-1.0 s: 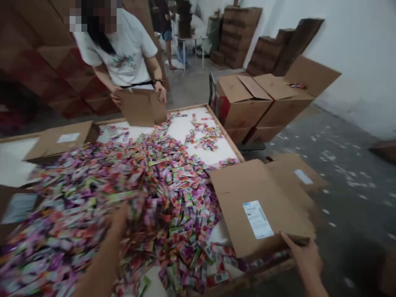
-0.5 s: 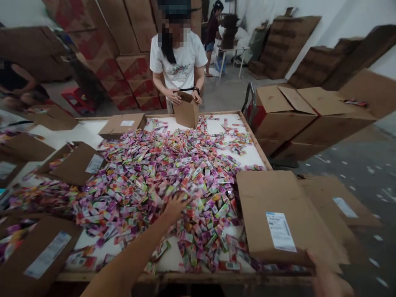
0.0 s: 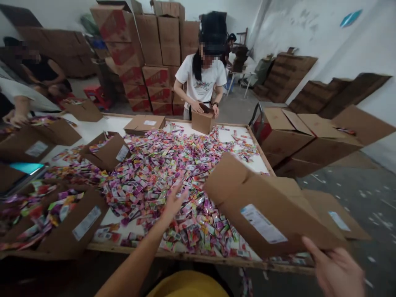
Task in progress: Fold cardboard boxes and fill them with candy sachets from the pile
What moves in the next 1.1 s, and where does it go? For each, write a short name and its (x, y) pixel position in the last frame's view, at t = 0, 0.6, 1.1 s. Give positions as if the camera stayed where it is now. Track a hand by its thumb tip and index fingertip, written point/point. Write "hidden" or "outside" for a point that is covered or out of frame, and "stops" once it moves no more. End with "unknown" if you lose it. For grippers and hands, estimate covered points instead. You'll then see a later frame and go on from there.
brown cardboard box with white label: hidden (181, 228) (173, 239)
left hand: (186, 194)/(186, 186) (152, 213)/(142, 193) (158, 227)/(164, 224)

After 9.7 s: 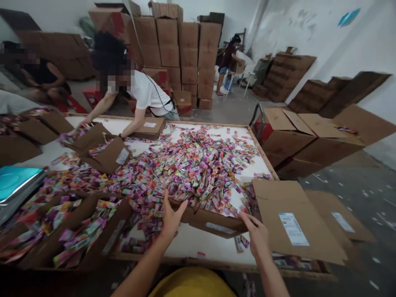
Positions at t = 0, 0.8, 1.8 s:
brown cardboard box with white label: (209, 219) (191, 242) (193, 239)
right hand: (242, 214)/(240, 216) (210, 234)/(216, 211) (214, 223)/(214, 215)

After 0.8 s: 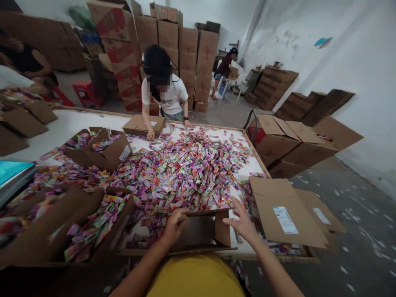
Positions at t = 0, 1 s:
left hand: (185, 220)/(190, 212) (183, 205)/(183, 206)
right hand: (221, 222)/(223, 203) (222, 214)/(221, 206)

